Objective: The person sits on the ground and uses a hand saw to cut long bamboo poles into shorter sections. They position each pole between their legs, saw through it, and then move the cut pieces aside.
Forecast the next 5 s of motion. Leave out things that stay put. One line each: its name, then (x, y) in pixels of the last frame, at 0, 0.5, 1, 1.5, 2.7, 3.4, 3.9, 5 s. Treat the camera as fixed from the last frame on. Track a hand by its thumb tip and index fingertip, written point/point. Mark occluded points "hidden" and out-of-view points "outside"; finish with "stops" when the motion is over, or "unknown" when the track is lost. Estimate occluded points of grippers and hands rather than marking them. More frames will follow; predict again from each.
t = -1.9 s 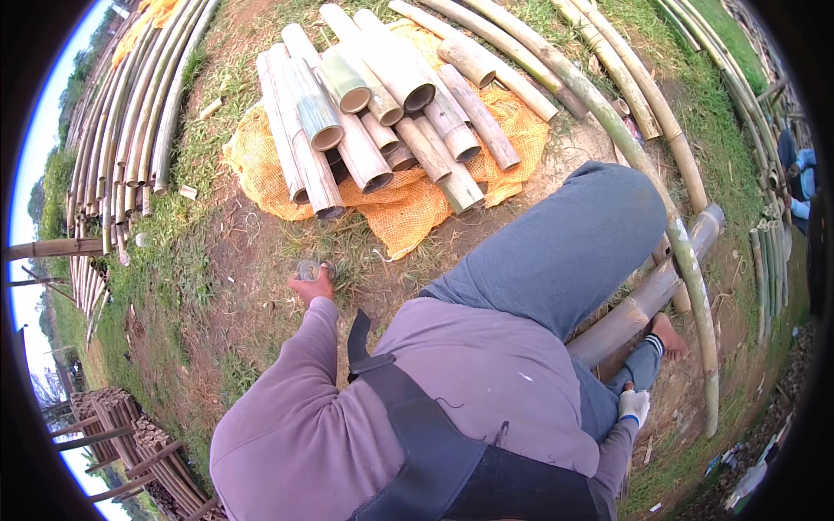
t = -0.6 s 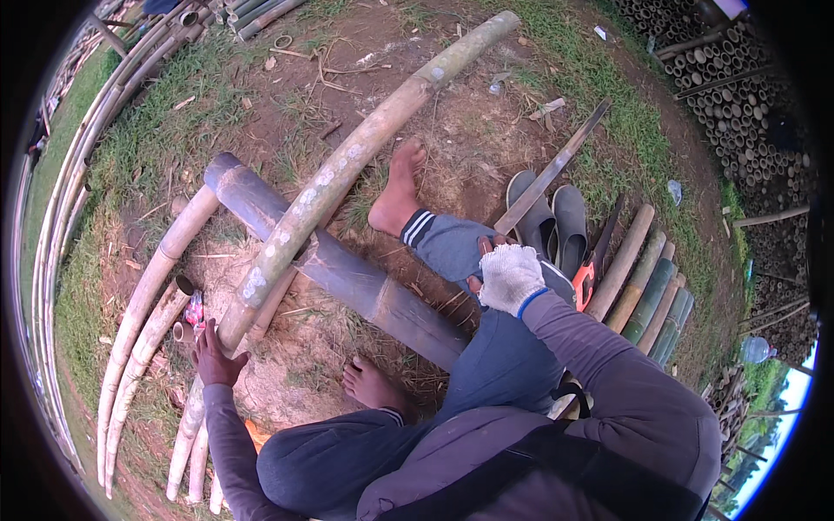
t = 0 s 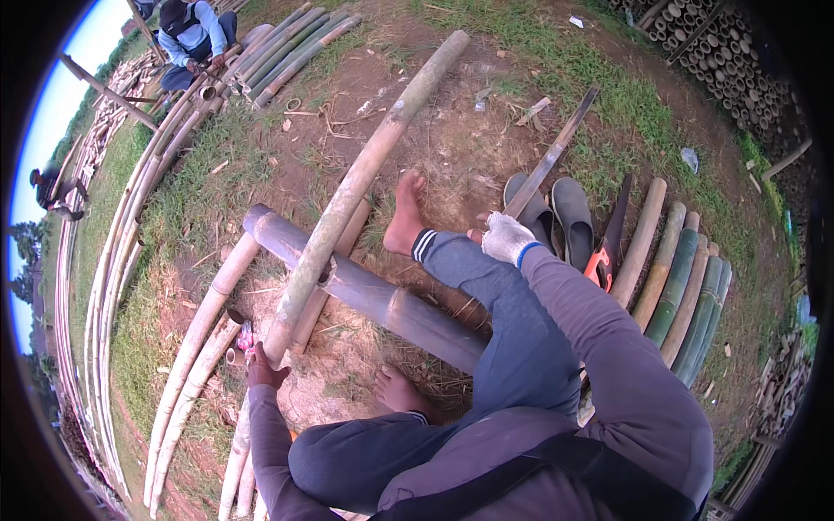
flat bamboo measuring stick: (550, 158) (555, 155) (553, 152) (433, 141) (382, 136) (381, 127) (384, 124) (374, 136)
long mottled bamboo pole: (313, 260) (297, 306) (297, 293) (304, 286) (313, 259) (323, 252) (325, 250) (310, 274)
hand saw with orange handle: (609, 247) (609, 247) (609, 247) (609, 247) (609, 247) (612, 245) (611, 246) (621, 198)
left hand: (287, 370)/(258, 343) (312, 379)/(289, 355) (304, 339)/(287, 311) (388, 278)/(373, 242) (337, 234)/(333, 224) (323, 232)/(323, 222) (322, 232)/(322, 221) (328, 238)/(319, 229)
right hand: (469, 235)/(483, 219) (507, 214)/(517, 206) (525, 197)/(534, 177) (378, 252)/(396, 208) (495, 245)/(507, 215) (580, 294)/(591, 294) (584, 292)/(592, 290) (631, 230)/(631, 235)

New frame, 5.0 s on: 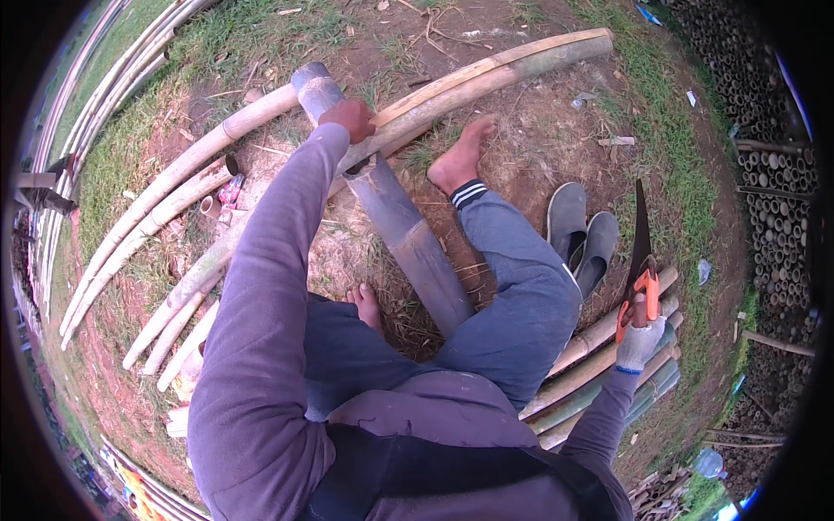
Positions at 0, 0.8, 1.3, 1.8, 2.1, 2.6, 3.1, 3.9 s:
flat bamboo measuring stick: (485, 66) (481, 70) (480, 70) (472, 69) (479, 70) (487, 66) (575, 117) (537, 185)
long mottled bamboo pole: (354, 152) (354, 152) (354, 152) (354, 152) (354, 152) (354, 152) (354, 152) (308, 184)
hand saw with orange handle: (642, 263) (402, 232) (393, 221) (385, 214) (389, 206) (370, 186) (361, 165) (355, 177)
left hand: (375, 130)/(368, 116) (374, 134)/(367, 114) (375, 134)/(368, 116) (369, 135)/(362, 116) (378, 136)/(370, 116) (372, 134)/(367, 111) (482, 160)/(474, 131) (277, 225)/(268, 199)
right hand: (642, 297)/(639, 300) (429, 297)/(431, 281) (420, 282)/(424, 277) (411, 272)/(419, 272) (412, 259)/(416, 253) (397, 249)/(408, 240) (398, 250)/(412, 234) (393, 230)/(405, 202)

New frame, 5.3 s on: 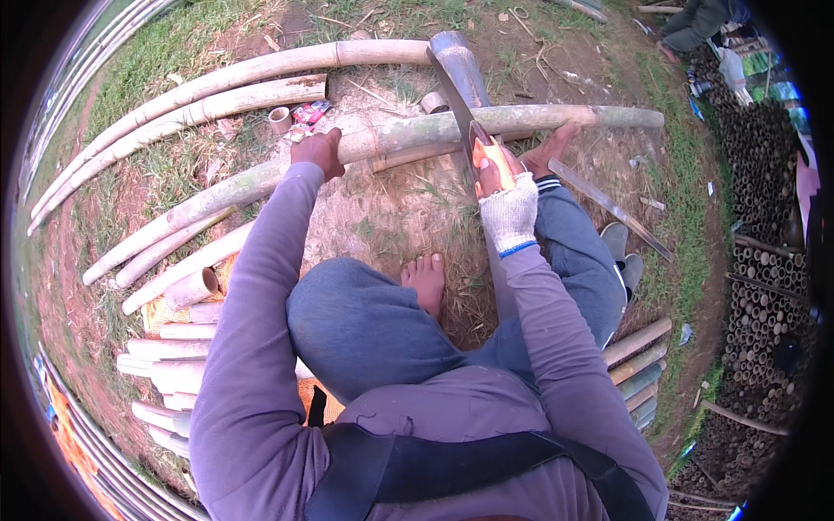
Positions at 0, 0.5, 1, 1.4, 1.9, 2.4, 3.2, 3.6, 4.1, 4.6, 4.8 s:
hand saw with orange handle: (472, 128) (472, 125) (476, 126) (476, 122) (475, 123) (481, 149) (479, 141) (501, 187) (511, 203) (499, 204) (481, 150)
left hand: (336, 167)/(332, 143) (332, 170)/(329, 146) (334, 172)/(330, 148) (335, 169)/(332, 145) (337, 168)/(334, 144) (335, 169)/(332, 145) (337, 174)/(332, 149) (330, 177)/(327, 153) (336, 173)/(332, 148) (325, 180)/(321, 154) (332, 175)/(327, 150)
right hand: (488, 169)/(495, 155) (487, 159)/(496, 147) (496, 162)/(501, 150) (490, 152)/(496, 141) (496, 160)/(501, 151) (501, 186)/(504, 174) (493, 187)/(504, 166) (521, 238)/(529, 215) (529, 259)/(537, 233) (519, 263)/(530, 234) (495, 198)/(505, 178)

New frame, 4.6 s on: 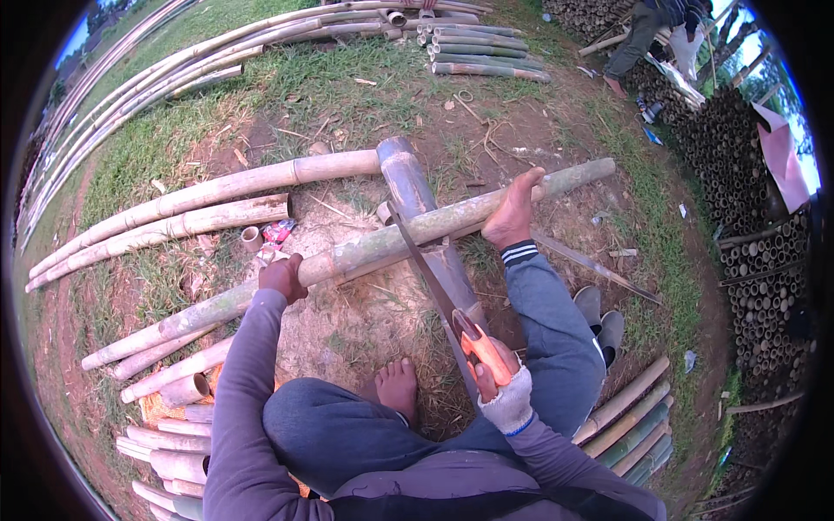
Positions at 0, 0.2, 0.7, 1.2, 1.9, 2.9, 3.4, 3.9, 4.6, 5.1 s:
hand saw with orange handle: (452, 313) (433, 261) (430, 264) (433, 261) (425, 265) (425, 255) (423, 250) (422, 249) (457, 320) (457, 317)
right hand: (477, 365)/(485, 336) (450, 306)/(459, 284) (445, 306)/(454, 287) (448, 303)/(455, 287) (443, 309)/(451, 288) (447, 295)/(456, 276) (449, 293)/(457, 275) (446, 295)/(454, 275) (470, 357)/(477, 332) (473, 351)/(477, 327)

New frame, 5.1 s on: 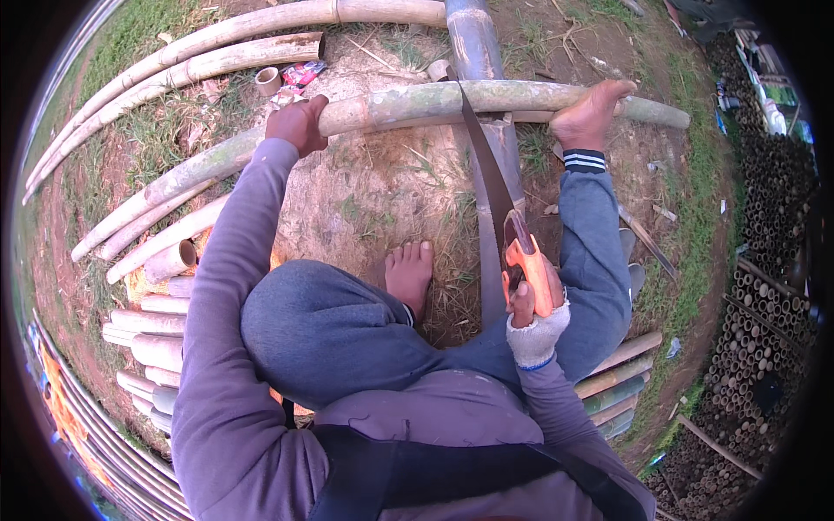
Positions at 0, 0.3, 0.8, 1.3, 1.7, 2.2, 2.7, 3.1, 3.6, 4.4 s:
long mottled bamboo pole: (369, 111) (363, 108) (362, 109) (367, 109) (361, 109) (359, 110) (357, 108) (359, 109) (355, 107) (342, 106)
hand saw with orange handle: (503, 211) (472, 121) (470, 123) (476, 130) (467, 99) (466, 97) (462, 94) (468, 119) (465, 108) (487, 196)
right hand: (514, 258)/(522, 230) (494, 172)/(506, 154) (494, 178)/(503, 161) (496, 193)/(508, 173) (485, 149)/(495, 134) (482, 141)/(491, 128) (479, 135)/(490, 124) (482, 159)/(491, 148) (483, 150)/(495, 144) (496, 246)/(517, 219)

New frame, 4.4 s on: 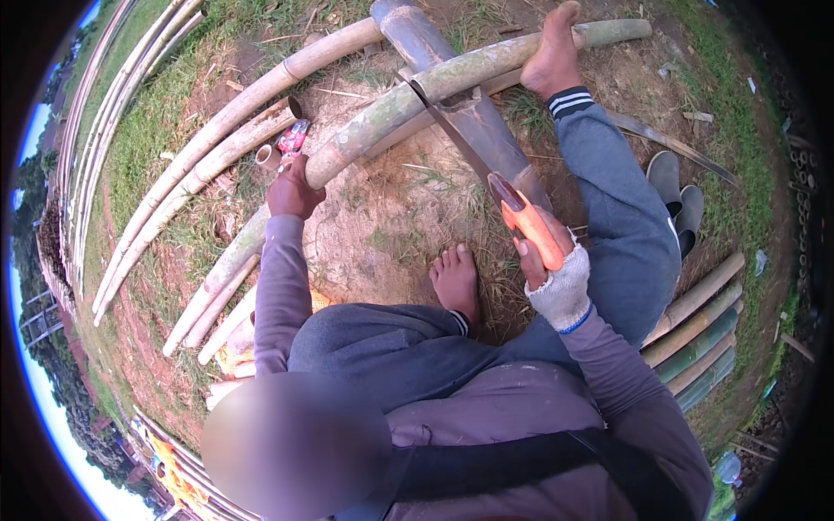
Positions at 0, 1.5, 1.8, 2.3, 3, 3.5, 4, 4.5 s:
long mottled bamboo pole: (341, 148) (298, 191) (294, 187) (310, 152) (242, 238) stops
short mottled bamboo section: hidden (557, 37) (655, 78) (725, 388) (683, 430) (724, 427) (724, 427) hidden
hand saw with orange handle: (493, 182) (453, 185) stops
left hand: (320, 188)/(307, 164) (320, 203)/(302, 164) (313, 199)/(296, 161) (321, 155)/(298, 121) (406, 143)/(417, 91) (509, 222)/(539, 155) (421, 227)/(423, 174) (423, 230)/(424, 176)
right hand: (510, 233)/(522, 197) (516, 45)/(510, 65) (599, 59)/(577, 65) (662, 376)/(675, 381) (636, 405)/(652, 406) (591, 228)/(606, 199) (566, 211)/(576, 195) (569, 204)/(581, 183)

